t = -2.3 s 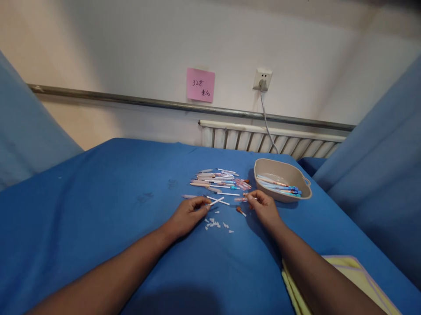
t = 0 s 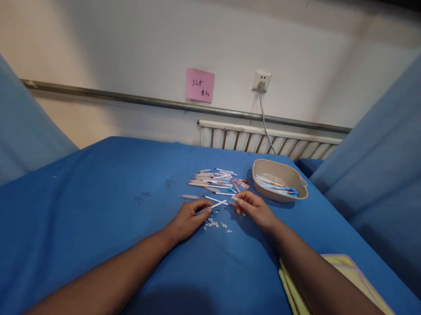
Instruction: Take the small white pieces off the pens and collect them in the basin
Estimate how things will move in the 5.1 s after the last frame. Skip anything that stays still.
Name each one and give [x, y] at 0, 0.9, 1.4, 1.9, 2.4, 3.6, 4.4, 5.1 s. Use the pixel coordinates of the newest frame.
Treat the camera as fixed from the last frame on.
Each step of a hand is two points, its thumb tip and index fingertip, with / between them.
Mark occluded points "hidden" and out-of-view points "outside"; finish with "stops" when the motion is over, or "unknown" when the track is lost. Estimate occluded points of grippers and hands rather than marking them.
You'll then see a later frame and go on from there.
grey pen grip with white refill: [212, 207] [213, 211] [208, 213] [209, 217] [210, 218] stops
peach pen barrel: [238, 200] [237, 204] [235, 207] [230, 213] [226, 217] stops
left hand: [213, 209]/[217, 211] [214, 213]/[219, 214] [215, 216]/[215, 215] [218, 219]/[219, 218] [218, 221]/[220, 217] [218, 223]/[220, 214] stops
right hand: [238, 200]/[236, 201] [235, 206]/[229, 205] [233, 210]/[228, 209] [227, 218]/[224, 215] [225, 219]/[224, 219] [224, 221]/[225, 224] stops

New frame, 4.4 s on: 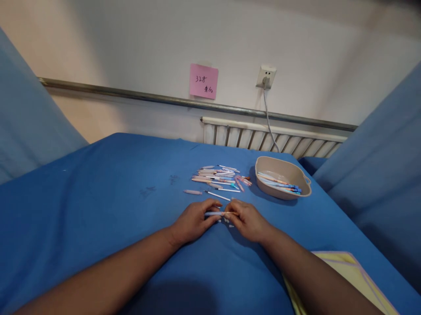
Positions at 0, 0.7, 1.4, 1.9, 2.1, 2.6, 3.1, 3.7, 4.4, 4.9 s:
grey pen grip with white refill: [213, 214] [214, 213] [212, 203] [220, 207] [219, 210] [204, 213] [209, 201] [209, 202] [209, 202] hidden
peach pen barrel: [229, 214] [228, 214] [236, 207] [235, 200] [229, 204] [217, 190] [218, 190] [221, 197] stops
brown pen clicker cap: hidden hidden hidden hidden hidden [239, 204] [241, 198] [244, 188] [242, 191] [244, 187]
short white plastic tube: hidden hidden hidden hidden hidden [245, 208] [242, 201] [237, 190] [234, 193] hidden
left hand: [221, 217]/[222, 207] [221, 218]/[224, 204] [214, 206]/[216, 202] [219, 214]/[223, 211] [221, 214]/[225, 210] [217, 197]/[216, 197] [217, 199]/[216, 196] [217, 203]/[218, 200] [216, 203]/[218, 199] [211, 198]/[218, 196]
right hand: [227, 215]/[227, 218] [226, 215]/[227, 220] [230, 209]/[232, 209] [229, 204]/[230, 202] [227, 209]/[227, 204] [251, 197]/[250, 199] [241, 208]/[236, 207] [243, 191]/[246, 187] [240, 196]/[240, 191] [241, 191]/[241, 189]

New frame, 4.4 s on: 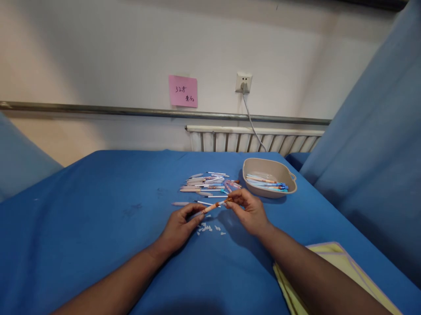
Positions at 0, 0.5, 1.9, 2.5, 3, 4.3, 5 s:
brown pen clicker cap: [230, 199] [233, 193] [232, 194] [229, 198] [229, 203] [226, 197] [218, 209]
short white plastic tube: [222, 202] hidden hidden [221, 203] [220, 207] hidden [222, 221]
left hand: [205, 215]/[208, 210] [200, 210]/[208, 207] [207, 207]/[211, 204] [208, 211]/[211, 208] [206, 214]/[207, 209] [213, 215]/[216, 212] [214, 217]/[218, 216]
right hand: [228, 204]/[228, 199] [229, 198]/[230, 196] [231, 196]/[230, 195] [230, 203]/[228, 199] [229, 208]/[226, 204] [228, 203]/[224, 197] [224, 211]/[218, 206]

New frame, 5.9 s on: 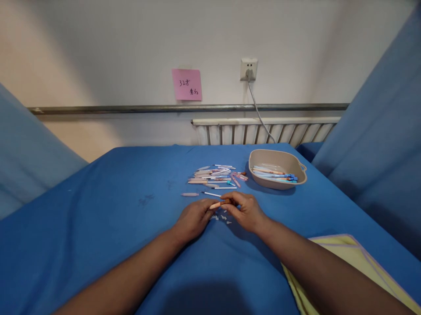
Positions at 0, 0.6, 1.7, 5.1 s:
peach pen barrel: [215, 206] [212, 199] [211, 192] [275, 169]
brown pen clicker cap: [224, 202] [221, 191] [216, 179] [284, 170]
left hand: [217, 209]/[223, 207] [215, 205]/[215, 206] [213, 196]/[214, 196] unknown
right hand: [223, 207]/[220, 200] [226, 201]/[225, 191] [224, 204]/[223, 200] [230, 195]/[228, 195]

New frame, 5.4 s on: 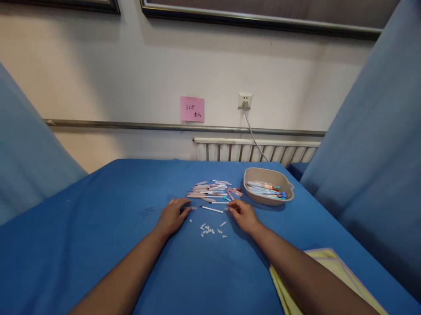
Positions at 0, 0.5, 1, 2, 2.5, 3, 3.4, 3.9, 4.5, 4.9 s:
translucent pinkish pen grip: [189, 208] [188, 206] [195, 198] [199, 210] [201, 215] [205, 222] [200, 208] [193, 212] [199, 210] [200, 212]
white pen refill with dark tip: [212, 209] [210, 209] [221, 199] [212, 209] [215, 213] [214, 219] [207, 200] [201, 197] [210, 203] [213, 208]
pink pen barrel: hidden hidden hidden hidden hidden [230, 211] [230, 211] [224, 202] [228, 198] [224, 203]
left hand: [191, 208]/[192, 203] [194, 207]/[193, 208] [200, 200]/[202, 201] [205, 213]/[207, 211] [208, 218]/[213, 216] [213, 223]/[221, 220] [206, 207]/[208, 205] [200, 202]/[204, 202] [206, 210]/[207, 208] [208, 213]/[211, 213]
right hand: [229, 209]/[226, 207] [220, 215]/[215, 210] [226, 209]/[224, 209] [224, 210]/[222, 213] [221, 214]/[220, 216] [214, 221]/[212, 205] [234, 201]/[235, 200] [230, 208]/[229, 207] [231, 199]/[232, 200] [226, 205]/[228, 205]

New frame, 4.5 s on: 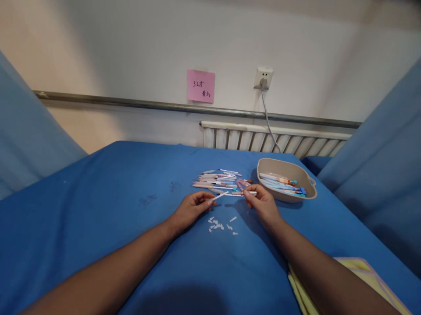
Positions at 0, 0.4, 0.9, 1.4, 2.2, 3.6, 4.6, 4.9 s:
translucent pinkish pen grip: [207, 202] [209, 206] [211, 208] stops
white pen refill with dark tip: [220, 196] [224, 202] [224, 206] hidden hidden hidden hidden hidden
pink pen barrel: [248, 192] [243, 198] [236, 204] [234, 207] [230, 210] [226, 213] [227, 212] [230, 209]
left hand: [215, 202]/[216, 200] [217, 206]/[220, 205] [219, 210]/[223, 210] [219, 212]/[225, 209] [219, 211]/[224, 210] [221, 214]/[225, 212] [220, 213]/[225, 212] [219, 212]/[224, 209]
right hand: [245, 192]/[245, 193] [239, 198]/[240, 198] [233, 207]/[233, 206] [231, 207]/[233, 209] [231, 213]/[231, 210] [231, 212]/[232, 213] [232, 210]/[233, 213] [229, 214]/[227, 212]

